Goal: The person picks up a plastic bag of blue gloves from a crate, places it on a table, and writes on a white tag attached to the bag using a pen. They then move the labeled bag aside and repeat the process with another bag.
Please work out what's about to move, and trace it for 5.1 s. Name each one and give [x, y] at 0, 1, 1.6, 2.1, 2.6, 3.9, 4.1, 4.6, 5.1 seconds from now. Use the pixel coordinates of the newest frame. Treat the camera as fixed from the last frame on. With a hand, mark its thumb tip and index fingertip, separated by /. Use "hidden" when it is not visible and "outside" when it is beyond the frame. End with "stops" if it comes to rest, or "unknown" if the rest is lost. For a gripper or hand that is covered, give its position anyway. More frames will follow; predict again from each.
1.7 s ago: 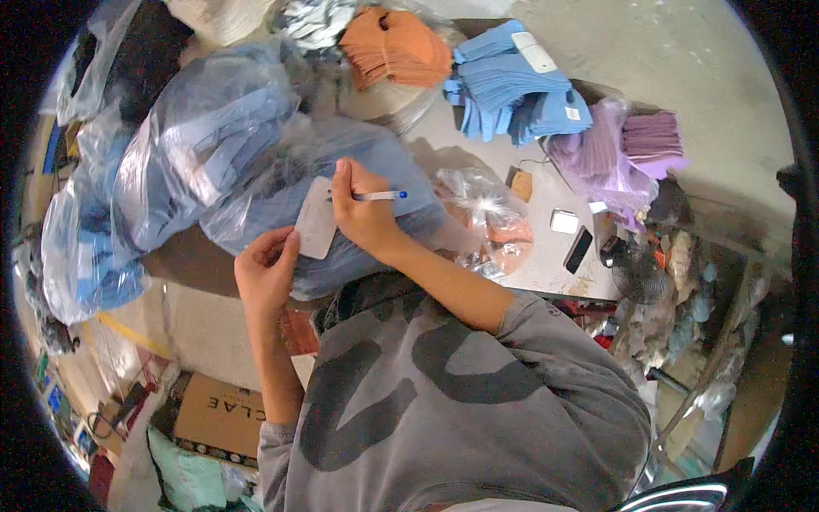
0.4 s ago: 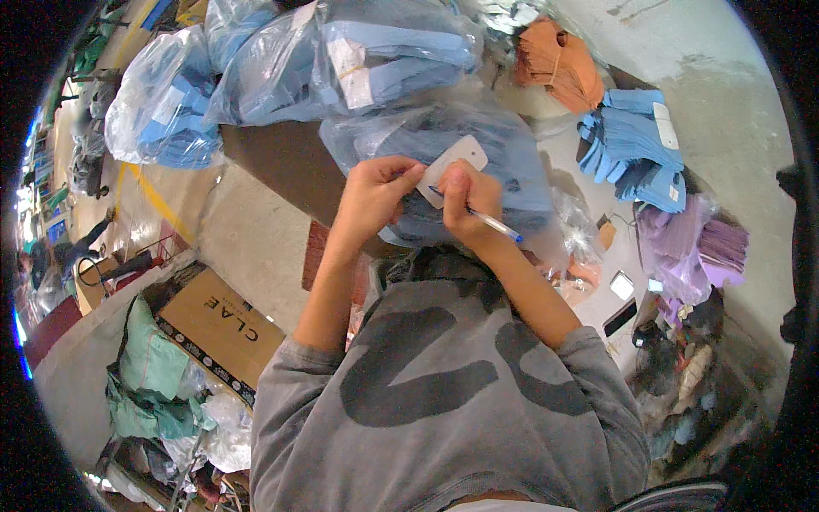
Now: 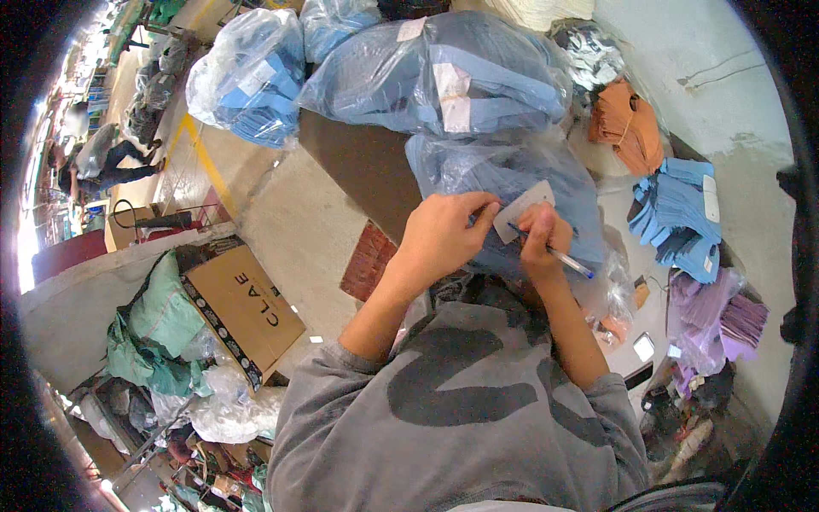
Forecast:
ballpoint pen with blue end: [553, 252] [563, 249] [561, 259] [551, 251] [549, 251] [575, 250] [585, 241] [560, 237] [561, 237]
left hand: [487, 206]/[486, 198] [465, 144]/[472, 113] [495, 210]/[495, 200] [493, 206]/[495, 196] [493, 206]/[495, 197] [461, 182]/[462, 156] [493, 224]/[475, 168] [499, 236]/[494, 195] [500, 235]/[495, 196]
right hand: [540, 212]/[528, 227] [555, 211]/[538, 227] [553, 216]/[533, 233] [531, 208]/[526, 228] [526, 210]/[525, 229] [563, 208]/[543, 234] [580, 198]/[558, 223] [548, 195]/[537, 217] [548, 197]/[537, 216]

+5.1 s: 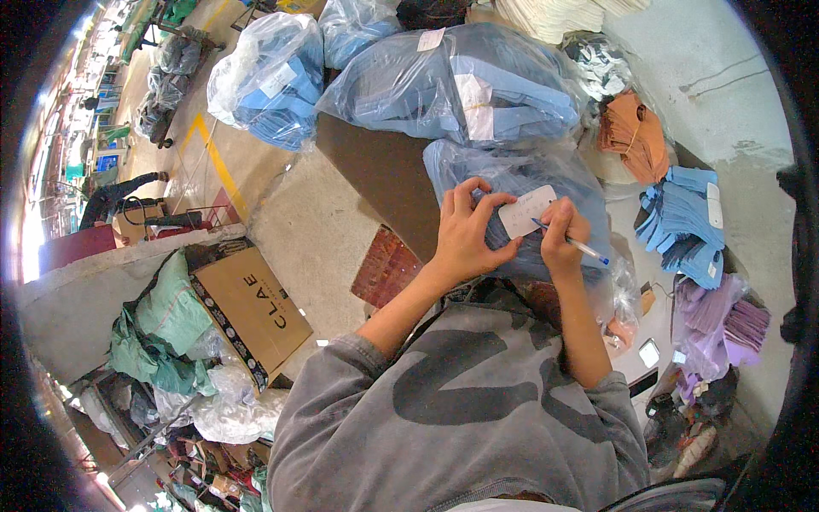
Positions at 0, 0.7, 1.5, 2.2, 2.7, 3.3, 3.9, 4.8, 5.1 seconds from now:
ballpoint pen with blue end: [571, 242] [567, 240] [566, 237] [573, 226] [591, 231] [585, 231] [579, 234] stops
small clear bag of blue pieces: [357, 29] [357, 29] [357, 29] [361, 15] outside [404, 28] [417, 1] outside [356, 1]
left hand: [513, 239]/[509, 201] [511, 237]/[507, 199] [513, 236]/[508, 198] [375, 28]/[368, 23] outside outside outside unknown
right hand: [560, 203]/[549, 221] [557, 198]/[544, 217] [555, 198]/[544, 218] [587, 194]/[569, 218] [583, 197]/[565, 219] [574, 197]/[556, 218] [568, 200]/[551, 223] stops

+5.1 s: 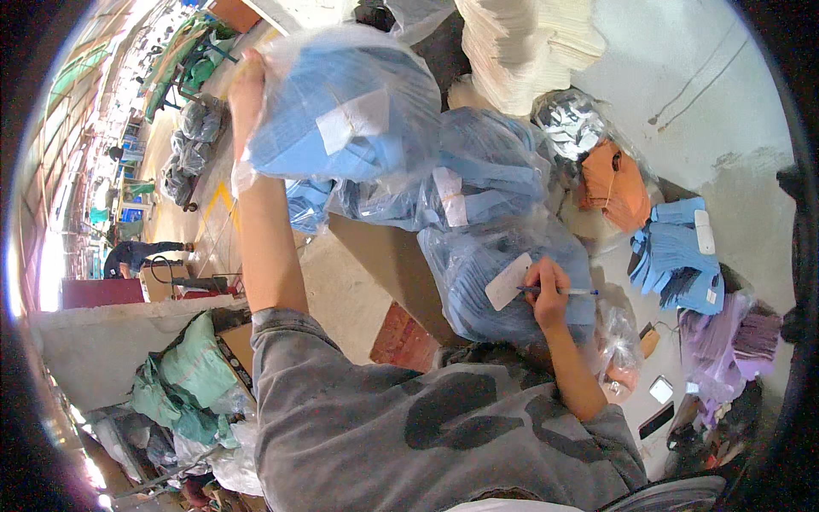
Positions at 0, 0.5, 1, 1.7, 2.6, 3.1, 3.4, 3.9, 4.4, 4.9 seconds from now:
ballpoint pen with blue end: [558, 291] [559, 293] [559, 293] [561, 294] [542, 316] [523, 322] stops
small clear bag of blue pieces: [343, 109] [369, 134] [377, 136] [383, 133] [423, 145] [408, 146] [411, 151] stops
left hand: [258, 49]/[283, 66] [295, 105]/[315, 121] [360, 164]/[310, 108] [355, 154]/[319, 102] [407, 111]/[360, 78] [391, 87]/[356, 94] [397, 86]/[361, 93] [400, 88]/[363, 92] [396, 87]/[361, 93] [391, 84]/[356, 92]
right hand: [545, 261]/[532, 283] [546, 263]/[534, 284] [547, 262]/[536, 284] [548, 262]/[535, 283] [524, 278]/[516, 298] [500, 282]/[500, 298] [492, 281]/[495, 295] [497, 282]/[498, 298] [499, 284]/[501, 303] [499, 285]/[502, 304]

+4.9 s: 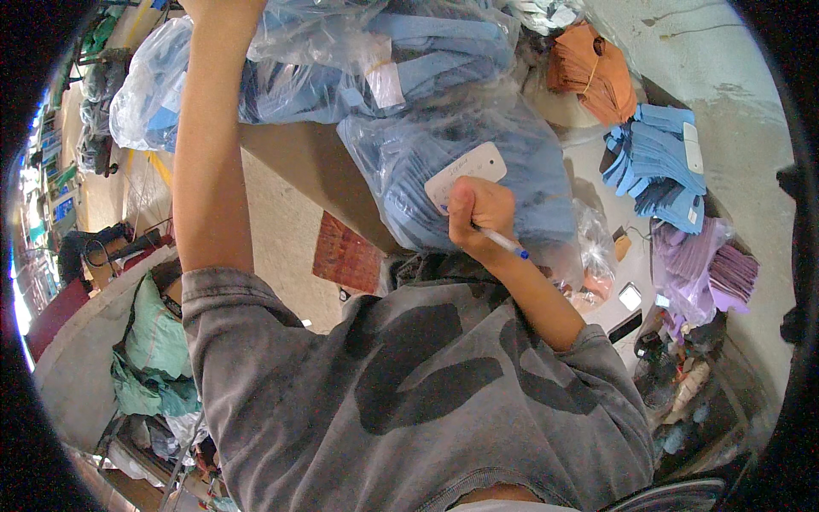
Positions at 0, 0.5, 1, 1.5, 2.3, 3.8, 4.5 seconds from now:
ballpoint pen with blue end: [488, 233] [552, 212] [602, 227] [588, 231] [525, 199] hidden [613, 300]
white paper tag: [465, 174] [465, 174] [465, 174] [460, 201] [452, 240] [292, 235] [418, 489]
large clear bag of blue pieces: [457, 174] [457, 174] [457, 174] [457, 174] [471, 230] [440, 259] [580, 356]
small clear bag of blue pieces: [320, 26] [282, 2] [260, 6] stops
left hand: outside [206, 4]/[188, 19] [190, 75]/[207, 21] [503, 413]/[542, 428] [438, 252]/[423, 236] [287, 256]/[307, 248] [385, 484]/[402, 458]
right hand: [456, 186]/[460, 209] [573, 174]/[519, 198] [593, 172]/[563, 184] [569, 173]/[559, 178] [506, 168]/[517, 169] [507, 173]/[498, 171] [584, 235]/[581, 229]

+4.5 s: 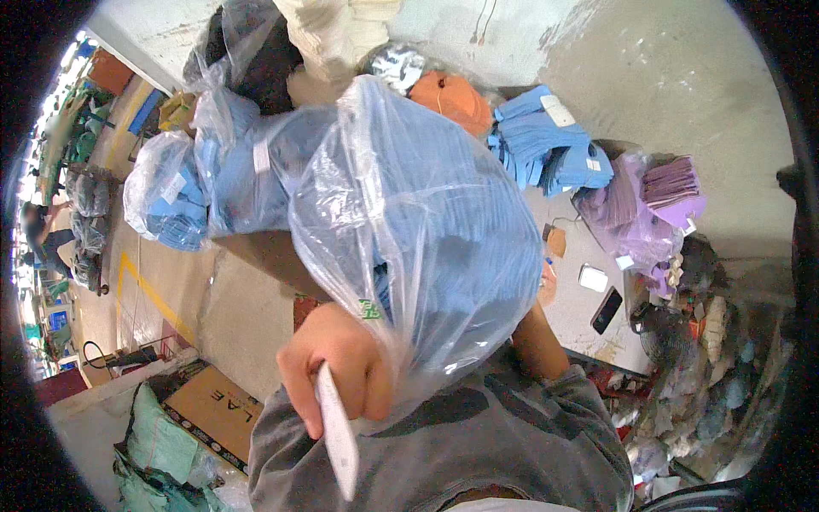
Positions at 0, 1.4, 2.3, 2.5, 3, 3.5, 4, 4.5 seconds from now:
ballpoint pen with blue end: [549, 269] [494, 215] [371, 69] [407, 109] [466, 253] [521, 205] [523, 230] [526, 265]
white paper tag: [337, 431] hidden hidden [182, 202] [196, 167] [219, 83] [289, 143] [301, 134]
large clear bag of blue pieces: [416, 230] [357, 244] [265, 156] [272, 156] [325, 188] [384, 136] [379, 158] [400, 169]
left hand: [303, 427]/[319, 399] [332, 305]/[346, 299] [204, 180]/[218, 171] [188, 170]/[198, 168] [207, 146]/[220, 148] [239, 90]/[248, 91] [303, 145]/[317, 150] [310, 131]/[323, 139]
right hand: [490, 226]/[487, 224] [477, 182]/[481, 180] [329, 47]/[331, 53] [361, 63]/[364, 65] [427, 229]/[438, 210] [521, 175]/[528, 177] [396, 124]/[433, 101] [492, 223]/[527, 219]

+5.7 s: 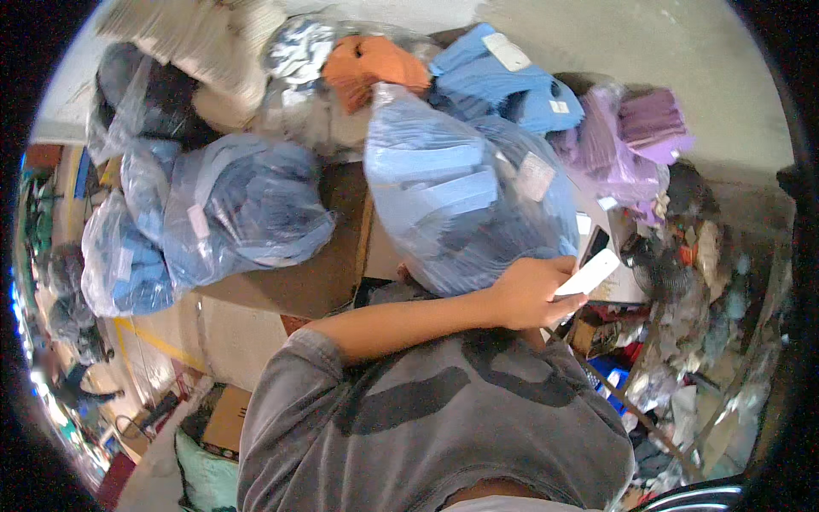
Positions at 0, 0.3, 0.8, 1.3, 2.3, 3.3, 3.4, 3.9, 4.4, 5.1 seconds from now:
ballpoint pen with blue end: hidden hidden hidden [549, 207] [600, 316] [587, 240] [595, 246] [589, 299] [577, 299] [542, 296]
white paper tag: [587, 275] [565, 283] [558, 271] [496, 247] [292, 181] [549, 191] stops
large clear bag of blue pieces: [467, 198] [456, 205] [452, 202] [427, 174] [410, 223] stops
blue pen cap: hidden hidden hidden hidden hidden [450, 235] [445, 219] [533, 243] [518, 230] [508, 245]
left hand: [581, 303]/[576, 291] [571, 295]/[561, 288] [568, 289]/[561, 272] [299, 107]/[318, 115] [308, 256]/[285, 221] [441, 269]/[421, 173] [437, 230]/[390, 146] [516, 243]/[558, 224] [505, 219]/[510, 193] [503, 230]/[502, 186]
right hand: [505, 266]/[529, 254] [508, 268]/[526, 262] [513, 258]/[523, 259] [525, 155]/[529, 164] [600, 265]/[558, 235] [589, 216]/[580, 213] [594, 221]/[588, 214] [570, 287]/[565, 268] [564, 281]/[545, 261] [533, 266]/[523, 250]

